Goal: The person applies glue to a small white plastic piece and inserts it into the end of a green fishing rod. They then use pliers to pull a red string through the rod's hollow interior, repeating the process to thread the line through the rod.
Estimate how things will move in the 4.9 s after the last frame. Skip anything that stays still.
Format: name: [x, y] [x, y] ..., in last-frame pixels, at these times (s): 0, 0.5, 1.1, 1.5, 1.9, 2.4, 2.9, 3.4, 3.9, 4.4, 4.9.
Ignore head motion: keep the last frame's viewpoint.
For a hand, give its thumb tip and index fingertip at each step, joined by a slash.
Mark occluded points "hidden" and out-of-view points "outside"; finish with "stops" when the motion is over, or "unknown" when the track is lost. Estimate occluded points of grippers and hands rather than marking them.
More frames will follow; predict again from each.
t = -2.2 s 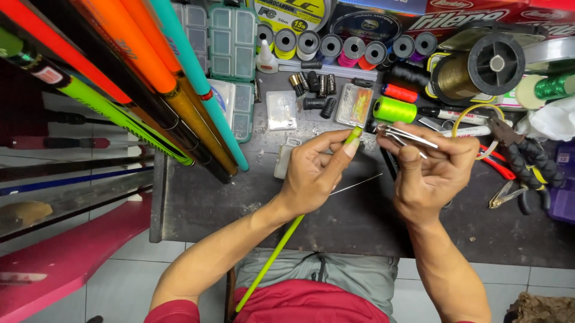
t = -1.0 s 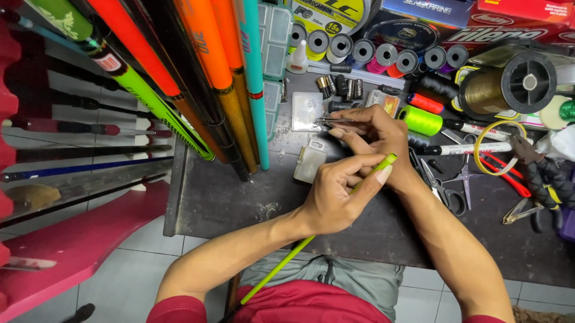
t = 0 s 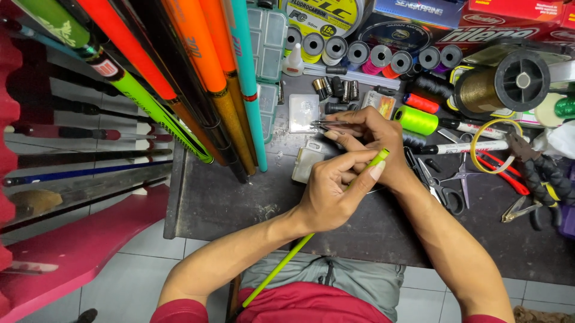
silver nail clipper: [338, 127] [338, 125] [342, 123] [419, 119] [422, 170] [415, 170] stops
right hand: [332, 132]/[339, 119] [331, 132]/[339, 119] [338, 128]/[346, 115] [415, 124]/[438, 123] [423, 185]/[456, 182] [415, 182]/[446, 179] [414, 181]/[443, 178] [413, 180]/[446, 175] [416, 179]/[440, 173] stops

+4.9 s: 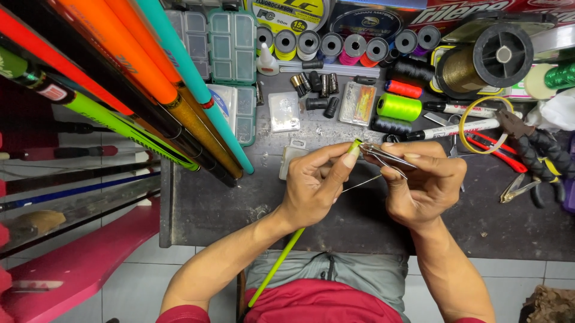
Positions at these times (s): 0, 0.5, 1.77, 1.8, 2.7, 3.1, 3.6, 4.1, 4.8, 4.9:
lime green telescopic rod section with red tip string: [302, 229] [303, 229] [303, 230] [303, 230] [305, 229] [304, 229] [306, 229] [307, 231] [309, 245] [311, 246]
silver nail clipper: [388, 157] [392, 157] [407, 150] [407, 149] [408, 149] [408, 149] [407, 150] [415, 150] [475, 205] [478, 207]
left hand: [350, 160]/[357, 144] [351, 160]/[358, 144] [351, 162]/[359, 150] [351, 161]/[359, 150] [351, 161]/[359, 144] [357, 166]/[359, 142] [354, 165]/[359, 145] [357, 169]/[362, 147] [361, 177]/[366, 149] [361, 178]/[367, 151]
right hand: [391, 170]/[414, 160] [394, 173]/[418, 161] [404, 162]/[432, 154] [402, 163]/[432, 154] [405, 163]/[432, 147] [405, 163]/[431, 146] [411, 162]/[435, 136] [426, 156]/[423, 154] [480, 196]/[482, 209] [480, 194]/[486, 206]

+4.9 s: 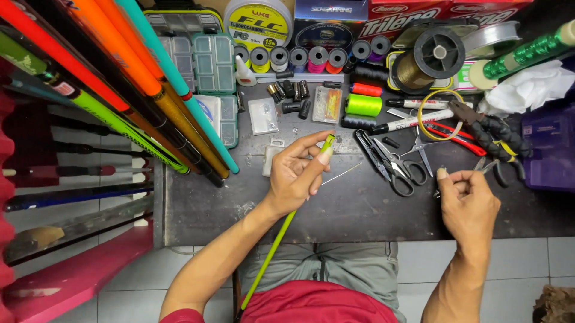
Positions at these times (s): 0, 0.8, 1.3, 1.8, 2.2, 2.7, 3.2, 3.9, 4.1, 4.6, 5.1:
lime green telescopic rod section with red tip string: [287, 222] [304, 295] [295, 301] [304, 303] [300, 297] [299, 295] [303, 288] [305, 279] [308, 277] [313, 267] [298, 254]
left hand: [326, 156]/[330, 133] [330, 247]/[339, 232] [315, 262]/[321, 241] [324, 272]/[335, 240] [325, 255]/[335, 239] [324, 256]/[337, 230] [325, 255]/[336, 228] [328, 257]/[327, 256] [325, 255]/[330, 240] [344, 201]/[342, 187] [319, 191]/[322, 185]
right hand: [443, 173]/[450, 184] [351, 238]/[333, 220] [338, 247]/[321, 234] [360, 237]/[361, 234] [345, 229]/[330, 224] [343, 224]/[334, 227] [350, 216]/[342, 218] [347, 207]/[339, 211] [350, 200]/[342, 204] [350, 188]/[342, 194] [435, 175]/[448, 170]

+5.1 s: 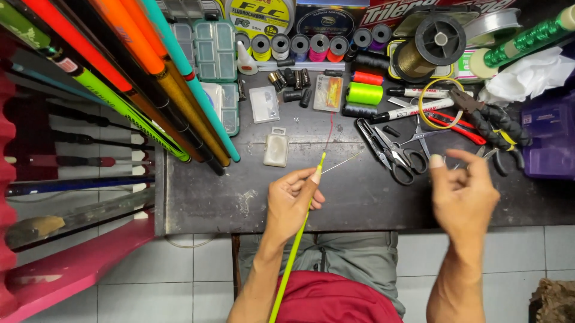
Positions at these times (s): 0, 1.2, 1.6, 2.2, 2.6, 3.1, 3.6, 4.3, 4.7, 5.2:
lime green telescopic rod section with red tip string: [298, 239] [285, 231] [283, 229] [283, 229] [281, 231] [278, 232] [277, 231] [278, 231] [279, 234] [294, 236]
silver nail clipper: hidden [318, 114] [311, 112] [309, 111] [309, 111] [288, 108] [287, 109] [287, 110] [306, 111] [371, 148]
left hand: [318, 176]/[322, 171] [301, 166]/[310, 163] [300, 165]/[309, 162] [299, 164]/[308, 163] [296, 167]/[307, 164] [293, 168]/[303, 164] [293, 168]/[303, 163] [293, 168]/[304, 164] [295, 174]/[303, 167] [315, 179]/[317, 170]
right hand: [434, 160]/[446, 156] [317, 122]/[321, 102] [310, 120]/[313, 101] [309, 118]/[311, 103] [308, 118]/[312, 103] [284, 115]/[291, 103] [281, 115]/[286, 105] [281, 116]/[285, 105] [303, 119]/[310, 108] [370, 156]/[388, 146]

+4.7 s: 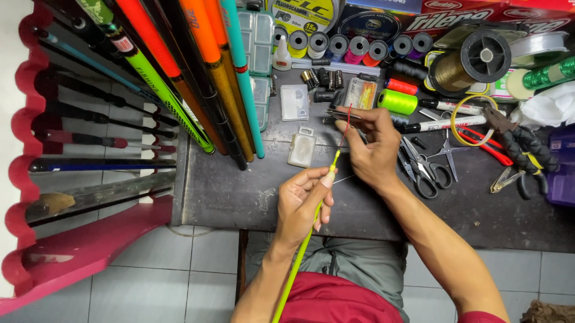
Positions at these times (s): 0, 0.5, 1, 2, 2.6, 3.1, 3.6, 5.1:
lime green telescopic rod section with red tip string: [306, 238] [322, 241] stops
silver nail clipper: [348, 115] [412, 161] [391, 186] [388, 185] [385, 185] [384, 185] [384, 185] [394, 175]
left hand: [329, 179]/[336, 171] [349, 186]/[349, 177] [353, 188]/[357, 180] [353, 189]/[356, 177] stops
right hand: [341, 123]/[351, 112] [409, 169]/[429, 160] [388, 199]/[408, 191] [378, 193]/[397, 184] [377, 192]/[395, 184] [376, 192]/[393, 185] [375, 194]/[391, 186] [388, 183]/[408, 174]

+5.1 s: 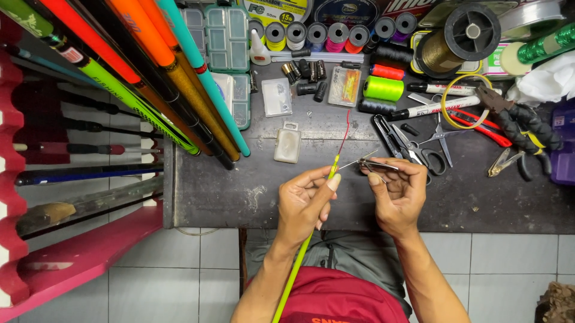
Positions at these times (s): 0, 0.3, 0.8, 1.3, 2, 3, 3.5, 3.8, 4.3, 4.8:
lime green telescopic rod section with red tip string: [307, 240] [307, 240] [293, 241] [287, 240] [286, 239] [280, 243] [281, 242] [280, 242] [281, 243] [295, 237]
silver nail clipper: [378, 166] [377, 166] [346, 127] [327, 114] [324, 113] [300, 108] [296, 109] [295, 109] [318, 106] [381, 136]
left hand: [335, 182]/[335, 168] [333, 181]/[334, 167] [319, 180]/[320, 164] [312, 179]/[313, 166] [311, 179]/[312, 165] [305, 183]/[306, 168] [304, 182]/[306, 167] [305, 182]/[306, 167] [306, 183]/[308, 165] [320, 193]/[325, 156]
right hand: [373, 175]/[392, 164] [371, 175]/[390, 163] [340, 137]/[354, 121] [320, 121]/[335, 108] [320, 120]/[332, 108] [298, 113]/[307, 104] [292, 113]/[299, 106] [292, 113]/[299, 107] [318, 114]/[325, 105] [378, 143]/[395, 134]

